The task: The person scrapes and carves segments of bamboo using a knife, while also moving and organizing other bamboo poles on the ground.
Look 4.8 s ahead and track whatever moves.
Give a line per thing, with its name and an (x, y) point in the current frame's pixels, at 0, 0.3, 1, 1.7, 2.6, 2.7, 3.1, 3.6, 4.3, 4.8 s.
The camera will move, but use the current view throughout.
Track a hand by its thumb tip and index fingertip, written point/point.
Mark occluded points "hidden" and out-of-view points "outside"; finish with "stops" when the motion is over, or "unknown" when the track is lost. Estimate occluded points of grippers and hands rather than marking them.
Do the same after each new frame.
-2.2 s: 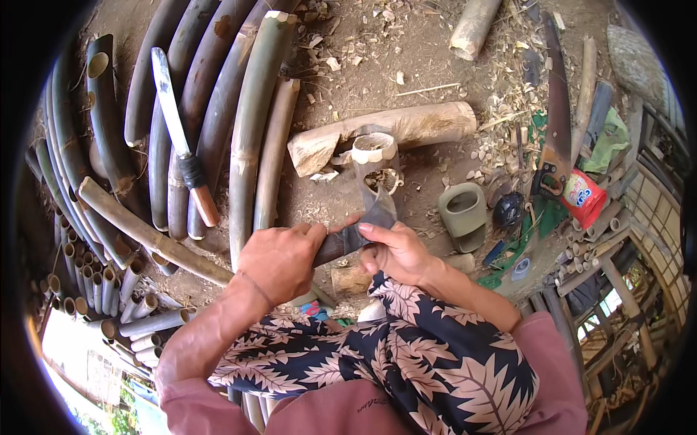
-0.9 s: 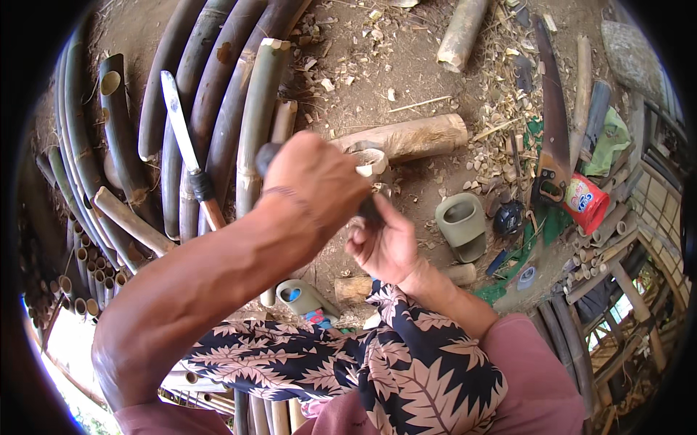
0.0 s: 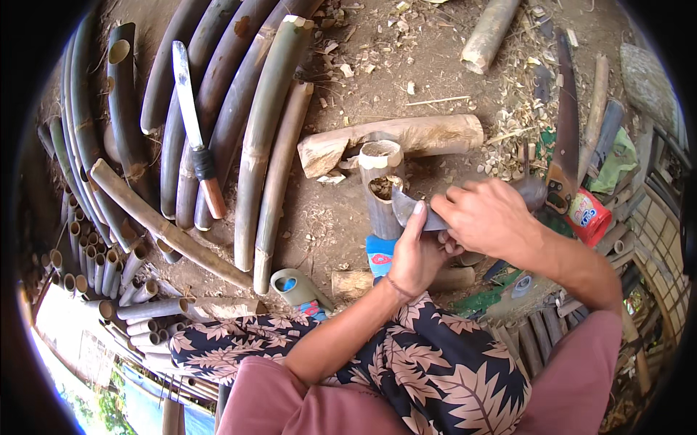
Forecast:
curved carving knife with dark handle: (457, 209) (439, 219) (439, 196) (505, 170) (503, 159) stops
long green bamboo pole: (259, 133) (259, 133) (259, 133) (259, 142) (253, 148) (256, 136) (310, 211) (539, 332) outside (522, 366)
left hand: (422, 206)/(450, 215) (417, 207)/(432, 221) (409, 189)/(432, 212) (272, 163)/(233, 151) (260, 154)/(236, 136) (270, 146)/(261, 134) (351, 215)/(325, 161) (539, 352)/(565, 309) (485, 350)/(509, 328) (479, 362)/(508, 342)
right hand: (456, 226)/(444, 203) (437, 235)/(434, 218) (434, 203)/(429, 190) (495, 172)/(499, 150) (440, 59)/(480, 62) (464, 76)/(500, 74) (531, 209)/(549, 187) (568, 305)/(592, 290) unknown

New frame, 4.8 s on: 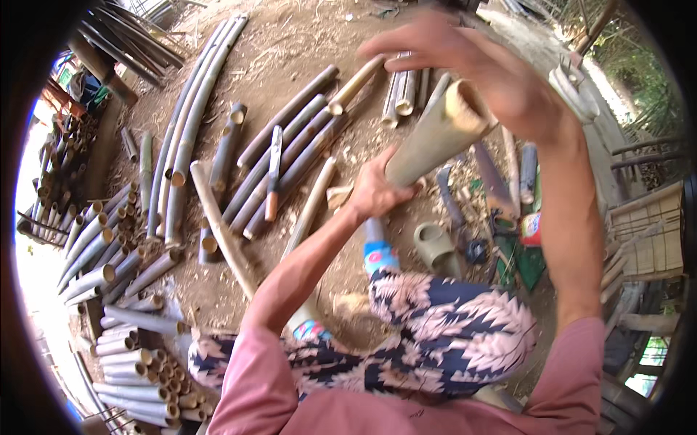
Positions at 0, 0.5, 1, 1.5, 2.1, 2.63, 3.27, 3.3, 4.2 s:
curved carving knife with dark handle: (451, 202) (433, 217) (411, 235) (453, 208) stops
long green bamboo pole: (423, 150) (447, 167) (450, 167) (445, 184) (452, 201) (468, 178) (433, 116) stops
left hand: (421, 188)/(416, 155) (426, 201)/(423, 168) (427, 200)/(424, 169) (394, 211)/(386, 189) (395, 214)/(393, 197) (426, 256)/(407, 243) (278, 206)/(264, 194) stops
right hand: (500, 45)/(393, 17) (452, 212)/(461, 191) (414, 244)/(408, 226) (448, 221)/(459, 202) (412, 212)/(410, 185) (453, 195)/(457, 188) (417, 133)/(427, 117) (407, 127)/(416, 113) (377, 165)/(380, 148)

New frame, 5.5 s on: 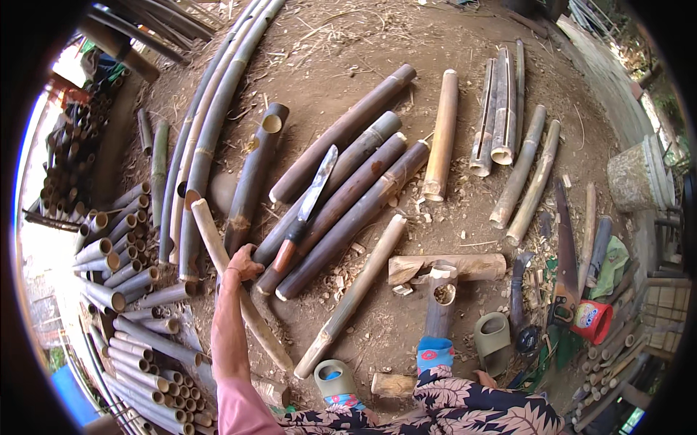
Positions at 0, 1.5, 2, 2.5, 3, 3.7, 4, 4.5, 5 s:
short grey bamboo segment with carved holes: (440, 307) (440, 307) (399, 318) (435, 318) (556, 281) (482, 318) (402, 278) (415, 284) (412, 287)
long dark grey bamboo pole: (317, 189) (500, 288) (456, 307) (435, 317) (435, 317) (435, 317) (429, 313) (421, 320) (421, 320)
left hand: (261, 269)/(254, 250) (448, 387)/(433, 365) (410, 315)/(392, 296) (440, 310)/(426, 289) (435, 309)/(423, 294) (437, 345)/(447, 303) (416, 299)/(383, 266) (432, 311)/(390, 281) (432, 315)/(387, 290)
right hand: (467, 387)/(471, 373) (492, 305)/(495, 286) (452, 325)/(456, 311) (433, 350)/(428, 319) (580, 270)/(560, 256) (548, 285)/(516, 296) (424, 321)/(430, 304) (453, 321)/(467, 299) (507, 307)/(522, 285)

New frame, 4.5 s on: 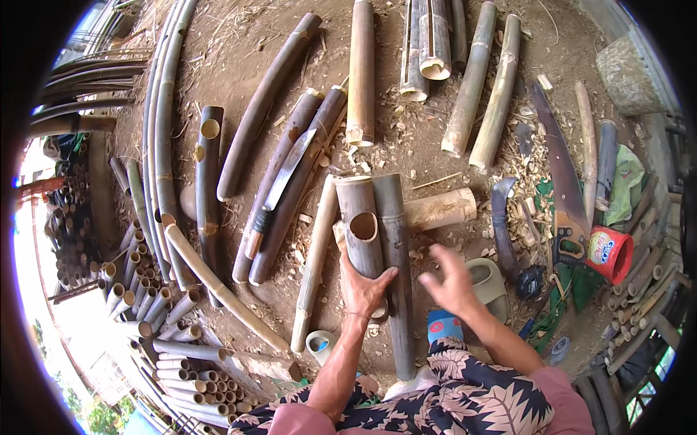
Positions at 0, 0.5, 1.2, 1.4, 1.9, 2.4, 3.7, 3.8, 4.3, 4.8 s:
curved carving knife with dark handle: (502, 228) (503, 219) (454, 230) (441, 233) (438, 232) (473, 275) (486, 302) (503, 298) (513, 237) (513, 237)
short grey bamboo segment with carved holes: (364, 245) (363, 246) (363, 246) (364, 243) (364, 244) (364, 245) (365, 245) (361, 244) (437, 238) (525, 134)
left hand: (395, 269)/(343, 245) (395, 274)/(344, 255) (394, 273)/(344, 255) (394, 272)/(344, 253) (394, 272)/(343, 251) (393, 269)/(344, 246) (394, 259)/(343, 237) (390, 260)/(341, 238) (437, 254)/(418, 216) (413, 315)/(392, 294)
right hand: (424, 277)/(437, 248) (497, 247)/(512, 219) (445, 246)/(437, 230) (428, 244)/(423, 232) (424, 237)/(421, 229) (470, 274)/(454, 255) (461, 303)/(455, 293) (482, 292)/(475, 275) (443, 326)/(452, 272) (506, 188)/(534, 161)

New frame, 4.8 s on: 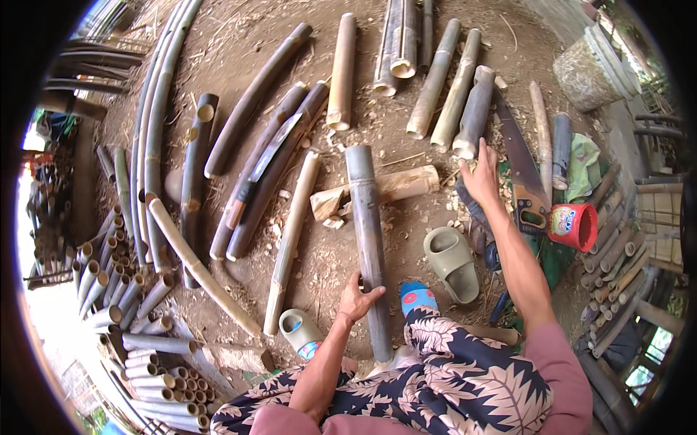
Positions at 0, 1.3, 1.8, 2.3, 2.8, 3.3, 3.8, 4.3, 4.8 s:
machete with orange handle: (257, 174) (257, 174) (257, 174) (254, 172) (328, 164) (396, 152) stops
long dark grey bamboo pole: (370, 250) (390, 245) (377, 233) (377, 233) (377, 233) (377, 233) (377, 228) (253, 155) (246, 168)
yellow bamboo tube: (342, 72) (342, 72) (342, 72) (342, 72) (342, 72) (342, 72) (342, 72) (342, 72) (340, 41)
short wooden club: (485, 334) hidden (438, 290) (464, 303) (454, 300) (445, 296) hidden hidden hidden
left hand: (384, 289)/(362, 274) (426, 307)/(404, 303) (337, 270)/(327, 267) (240, 217)/(225, 203) (355, 242)/(337, 218) (319, 275)/(308, 269) (405, 283)/(385, 277) (238, 238)/(219, 215) (349, 95)/(323, 93)
right hand: (462, 163)/(485, 138) (429, 335)/(429, 332) (406, 312)/(407, 309) (394, 275)/(394, 275) (345, 224)/(344, 208) (435, 253)/(437, 233) (407, 341)/(408, 309) (440, 264)/(449, 255) (505, 257)/(505, 245)

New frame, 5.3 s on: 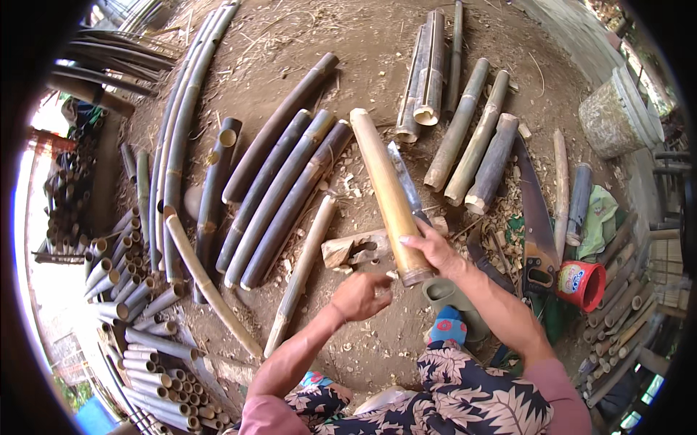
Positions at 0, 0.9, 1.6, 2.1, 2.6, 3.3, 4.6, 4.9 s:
curved carving knife with dark handle: (484, 259) (484, 259) (484, 259) (484, 259) (484, 259) (482, 263) (415, 274) (412, 274)
short grey bamboo segment with carved holes: (492, 164) (500, 168) (295, 282) (321, 297) (344, 305) (356, 303) stops
yellow bamboo tube: (389, 196) (382, 299) (379, 312) (377, 307) (385, 314) (383, 308) stops
left hand: (388, 296)/(389, 283) (403, 328)/(381, 323) (305, 288)/(309, 281) (334, 310)/(327, 300) (365, 322)/(334, 306) (378, 319)/(342, 302) stops
right hand: (402, 236)/(397, 220) (510, 189)/(495, 184) (386, 288)/(399, 271) (385, 308)/(393, 288) (391, 318)/(397, 301) (489, 278)/(491, 256) (407, 278)/(403, 270) (407, 278)/(404, 270)

